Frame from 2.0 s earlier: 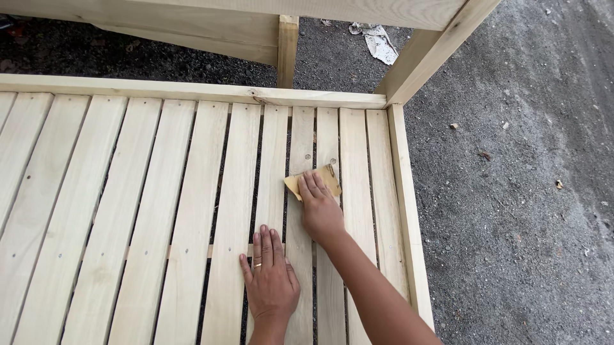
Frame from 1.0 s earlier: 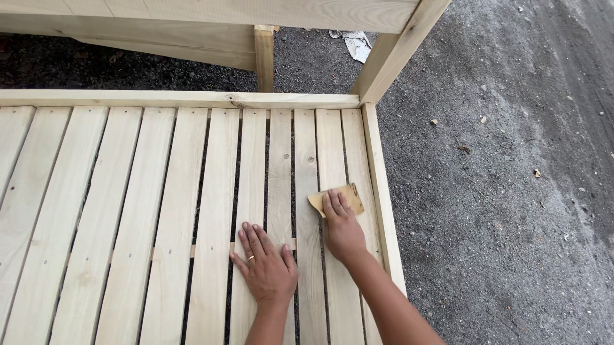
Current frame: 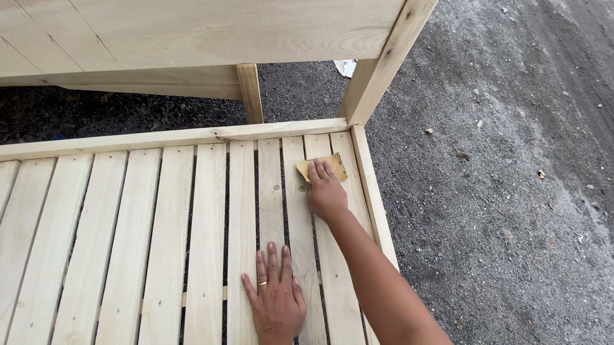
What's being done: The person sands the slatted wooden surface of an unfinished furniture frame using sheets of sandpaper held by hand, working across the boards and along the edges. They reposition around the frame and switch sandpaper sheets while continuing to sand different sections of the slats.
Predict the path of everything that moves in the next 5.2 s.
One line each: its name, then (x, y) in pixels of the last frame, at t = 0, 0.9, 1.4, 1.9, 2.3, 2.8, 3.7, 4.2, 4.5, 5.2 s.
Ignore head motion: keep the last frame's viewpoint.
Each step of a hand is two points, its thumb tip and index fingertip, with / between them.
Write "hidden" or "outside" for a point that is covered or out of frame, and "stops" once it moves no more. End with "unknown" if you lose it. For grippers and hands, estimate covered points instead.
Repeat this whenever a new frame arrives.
yellow sandpaper sheet: (321, 169) (328, 226) (309, 149) (332, 193) (338, 200) (326, 144) (316, 149) (360, 301) (337, 159) (344, 218)
left hand: (292, 284)/(283, 250) (290, 272)/(280, 237) (289, 275)/(280, 239) (290, 274)/(281, 239) (290, 275)/(281, 240) (289, 278)/(280, 242) (293, 277)/(283, 243) (291, 270)/(281, 239) (289, 278)/(280, 243) (285, 278)/(275, 244)
right hand: (311, 185)/(312, 162) (321, 251)/(319, 223) (299, 167)/(299, 145) (328, 214)/(323, 189) (331, 220)/(328, 195) (323, 162)/(322, 143) (305, 164)/(305, 145) (354, 331)/(351, 293) (328, 173)/(332, 152) (341, 237)/(344, 214)

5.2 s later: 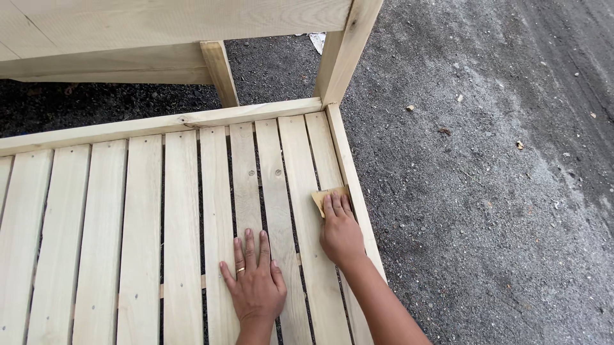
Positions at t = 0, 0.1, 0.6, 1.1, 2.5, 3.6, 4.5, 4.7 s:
yellow sandpaper sheet: (330, 199) (322, 160) (345, 261) (312, 126) (348, 276) (333, 217) (334, 216) (316, 140)
right hand: (327, 219)/(330, 196) (316, 177)/(320, 157) (343, 282)/(338, 251) (309, 142)/(313, 123) (352, 300)/(344, 267) (337, 242)/(337, 216) (333, 238)/(336, 214) (315, 159)/(318, 137)

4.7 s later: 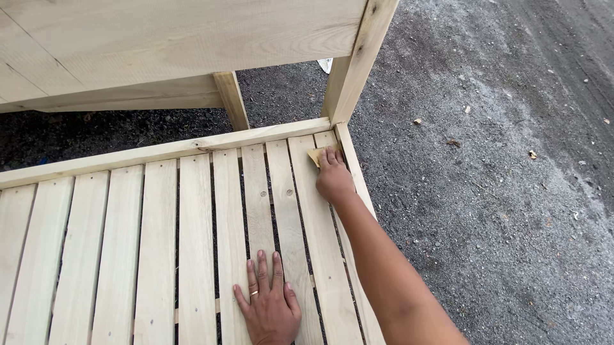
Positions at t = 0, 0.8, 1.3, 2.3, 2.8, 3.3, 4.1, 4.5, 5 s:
yellow sandpaper sheet: (324, 155) (391, 281) (336, 196) (358, 260) (340, 192) (346, 220) (331, 165) (369, 295) (369, 274)
left hand: (286, 287)/(274, 254) (309, 266)/(294, 238) (326, 280)/(311, 248) (328, 279)/(313, 246) (329, 276)/(317, 244) (325, 248)/(308, 214) (326, 254)/(308, 222) (326, 247)/(309, 215) (326, 247)/(309, 215)
right hand: (323, 174)/(325, 152) (387, 307)/(387, 278) (343, 207)/(339, 186) (360, 259)/(373, 266) (344, 191)/(355, 195) (350, 219)/(361, 224) (335, 154)/(345, 158) (369, 284)/(382, 287) (347, 303)/(390, 245)

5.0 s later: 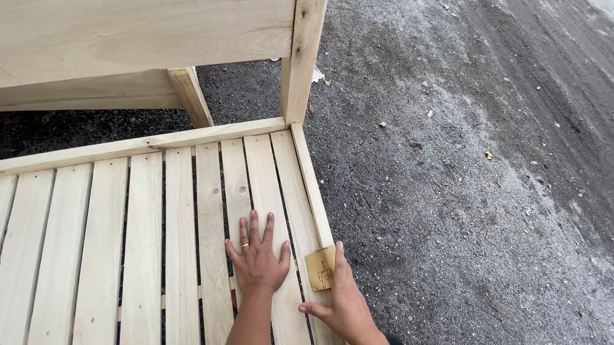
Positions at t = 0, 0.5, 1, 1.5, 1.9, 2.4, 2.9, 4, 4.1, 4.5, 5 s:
yellow sandpaper sheet: (322, 267) (327, 274) (295, 135) (310, 201) (302, 167) (305, 172) (338, 297) (340, 295) (335, 295) (311, 264) (300, 210)
left hand: (284, 244)/(269, 213) (285, 244)/(270, 212) (286, 248)/(270, 216) (287, 247)/(269, 216) (286, 246)/(270, 215) (287, 248)/(270, 217) (288, 244)/(272, 214) (272, 250)/(257, 222) (255, 266)/(239, 238) (255, 289)/(236, 258) (259, 285)/(240, 257)
right hand: (301, 297)/(343, 239) (328, 291)/(327, 260) (295, 147)/(301, 127) (317, 217)/(315, 195) (309, 183)/(306, 160) (310, 185)/(312, 166) (345, 315)/(337, 280) (348, 319)/(343, 285) (344, 313)/(340, 283) (314, 289)/(313, 258) (303, 230)/(299, 205)

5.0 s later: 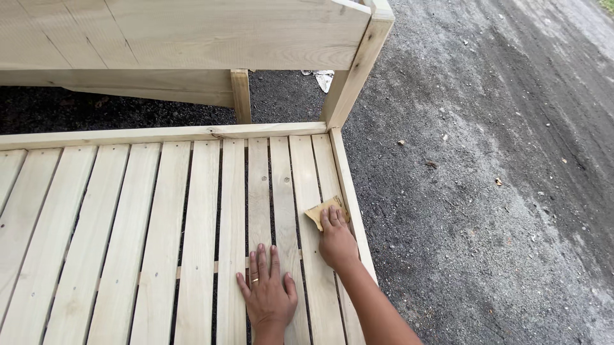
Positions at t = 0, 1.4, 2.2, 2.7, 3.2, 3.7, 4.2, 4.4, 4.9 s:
yellow sandpaper sheet: (326, 212) (310, 256) (336, 274) outside (325, 216) outside (336, 259) outside (331, 215)
left hand: (286, 275)/(270, 248) (279, 337)/(262, 306) (294, 337)/(275, 304) (294, 338)/(275, 305) outside/(275, 311) (294, 344)/(275, 311) (295, 344)/(277, 312) (295, 343)/(276, 311) outside/(276, 313)
right hand: (327, 230)/(325, 207) (303, 276)/(297, 250) (327, 287)/(335, 263) outside (319, 225)/(326, 206) outside (333, 276)/(336, 252) outside (325, 226)/(329, 207)

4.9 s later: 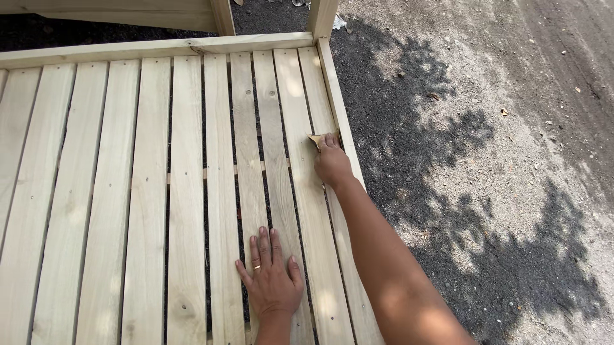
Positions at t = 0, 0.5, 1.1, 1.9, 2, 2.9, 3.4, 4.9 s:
yellow sandpaper sheet: (324, 140) (346, 277) (332, 277) (333, 260) (345, 316) (332, 289) (312, 206) (270, 154)
left hand: (290, 259)/(271, 230) (290, 258)/(271, 231) (287, 255)/(272, 228) (289, 255)/(273, 228) (289, 252)/(273, 227) (286, 255)/(273, 228) (284, 254)/(270, 227) (289, 160)/(280, 143)
right hand: (318, 150)/(323, 132) (347, 304)/(345, 268) (335, 307)/(328, 273) (336, 291)/(329, 258) (349, 335)/(337, 300) (340, 317)/(323, 287) (313, 230)/(304, 207) (353, 231)/(360, 241)

